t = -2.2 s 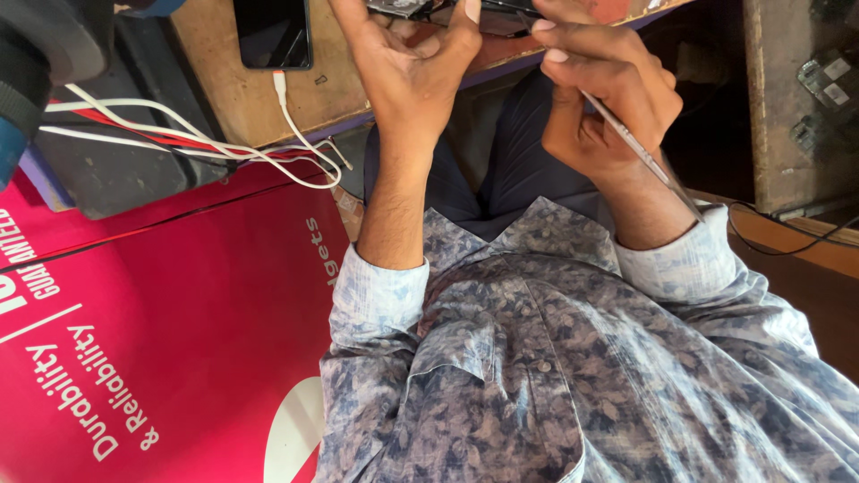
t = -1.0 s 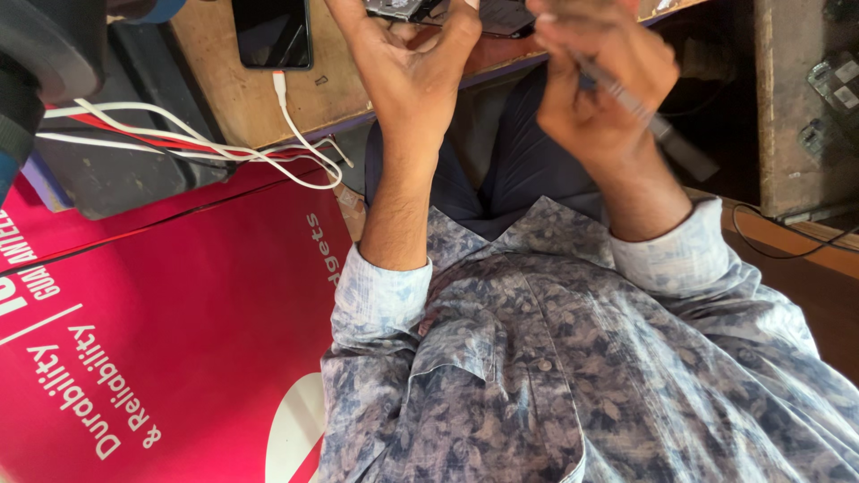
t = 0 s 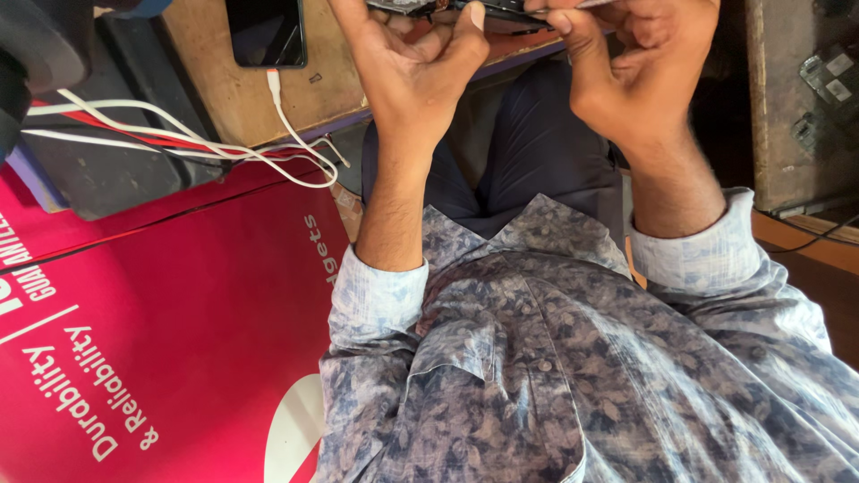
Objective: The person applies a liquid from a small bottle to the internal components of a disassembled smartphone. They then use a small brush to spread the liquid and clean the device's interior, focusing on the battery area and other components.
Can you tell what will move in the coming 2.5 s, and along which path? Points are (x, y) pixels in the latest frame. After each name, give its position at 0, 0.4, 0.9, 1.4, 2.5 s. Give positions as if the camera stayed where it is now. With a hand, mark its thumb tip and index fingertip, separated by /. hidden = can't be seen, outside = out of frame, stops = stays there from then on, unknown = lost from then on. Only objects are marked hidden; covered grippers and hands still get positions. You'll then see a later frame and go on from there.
thin metal pry tool: (591, 4) hidden hidden hidden (602, 130)
right hand: outside (562, 3)/(567, 6) unknown

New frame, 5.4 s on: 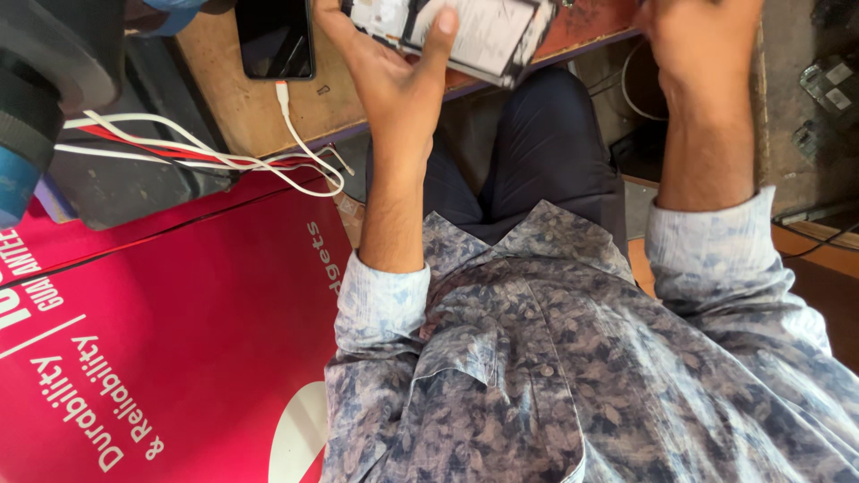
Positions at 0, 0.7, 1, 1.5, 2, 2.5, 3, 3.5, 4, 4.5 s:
opened smartphone frame with battery: (454, 27) (492, 74) (525, 90) (494, 163) (470, 142) (464, 139) (459, 139) (509, 158) (537, 164) (499, 64)
thin metal pry tool: hidden (727, 160) (683, 166) (622, 144) (677, 239) (663, 245) (693, 218) (709, 184) (684, 135) (648, 167)
left hand: (452, 17)/outside (470, 95)/(417, 47) (493, 159)/(426, 84) (524, 160)/(494, 118) (497, 142)/(450, 110) (504, 144)/(445, 117) (501, 143)/(441, 117) (511, 148)/(492, 92) (386, 108)/(507, 98) (544, 122)/(462, 26)
right hand: outside (695, 114)/(676, 94) (628, 116)/(606, 108) (583, 105)/(584, 75) (578, 190)/(596, 179) (564, 180)/(586, 178) (610, 167)/(618, 160) (629, 123)/(630, 111) (614, 114)/(624, 73) (581, 135)/(611, 91)

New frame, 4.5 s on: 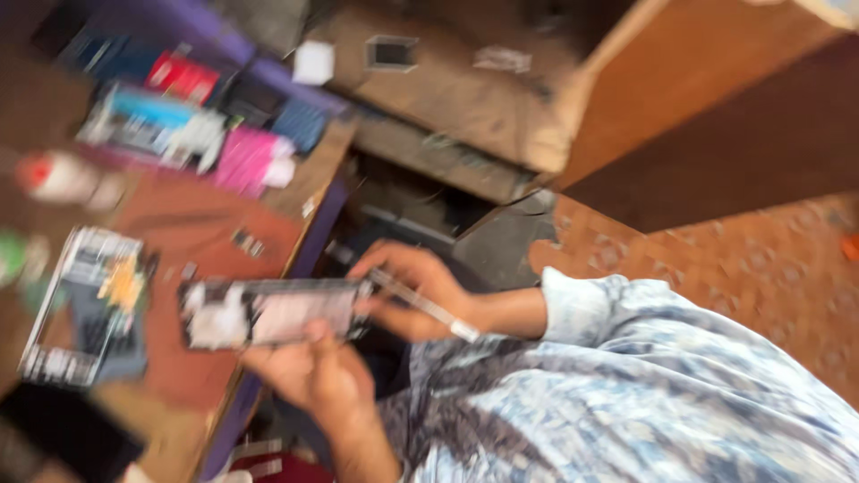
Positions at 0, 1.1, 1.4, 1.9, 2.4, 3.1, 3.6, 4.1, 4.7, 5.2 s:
opened smartphone frame with battery: (275, 313) (241, 319) (211, 343) (228, 336) (188, 311) (183, 286) (189, 282) (191, 294) (197, 295) (199, 295)
thin metal pry tool: (413, 298) (424, 307) (421, 310) (432, 278) (416, 242) (331, 272) (333, 283) (309, 224) (327, 226) (331, 227)
left hand: (320, 329)/(242, 304) (277, 301)/(192, 298) (245, 324)/(163, 301) (250, 312)/(203, 291) (218, 283)/(139, 300) (212, 264)/(147, 281) (222, 259)/(166, 280) (227, 271)/(167, 286) (234, 270)/(169, 285) (236, 274)/(173, 285)
right hand: (362, 308)/(357, 277) (385, 304)/(372, 279) (381, 309)/(369, 293) (385, 297)/(375, 290) (349, 269)/(347, 262) (261, 273)/(268, 265) (255, 276)/(262, 271) (242, 257)/(255, 246) (259, 265)/(269, 254) (262, 268)/(272, 257)

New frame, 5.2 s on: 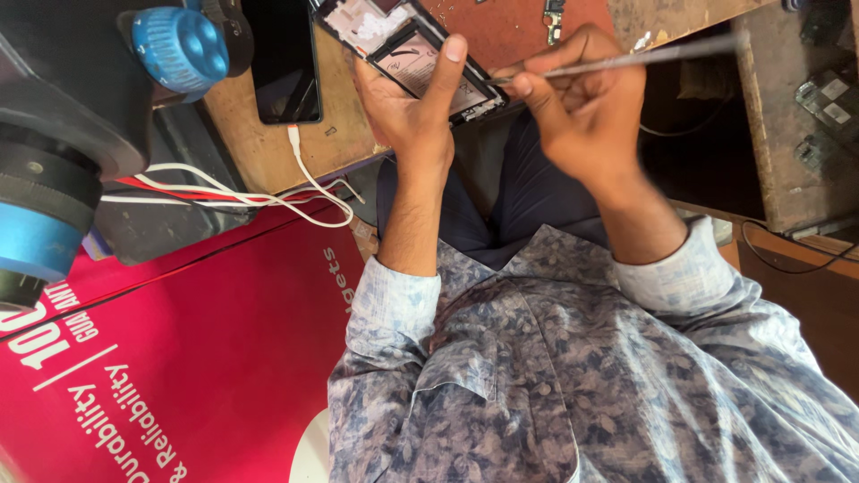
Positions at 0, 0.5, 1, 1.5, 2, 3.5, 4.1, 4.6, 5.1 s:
opened smartphone frame with battery: (408, 50) (403, 55) (407, 47) (431, 36) (437, 36) (431, 40) (430, 29) (430, 95) (447, 116)
thin metal pry tool: (617, 62) (611, 66) (613, 83) (610, 97) (613, 107) (598, 125) (603, 125) (602, 50) hidden
left hand: (455, 52)/(390, 21) (447, 53)/(372, 17) (447, 61)/(386, 17) (477, 52)/outside (477, 53)/outside (471, 50)/(326, 10) (471, 41)/(325, 8) (463, 114)/(334, 53) (480, 138)/(361, 71)
right hand: (503, 60)/(523, 54) (494, 65)/(516, 57) (494, 61)/(513, 60) (518, 56)/(532, 56) (526, 72)/(542, 73) (516, 77)/(533, 79) (537, 61)/(564, 60) outside outside

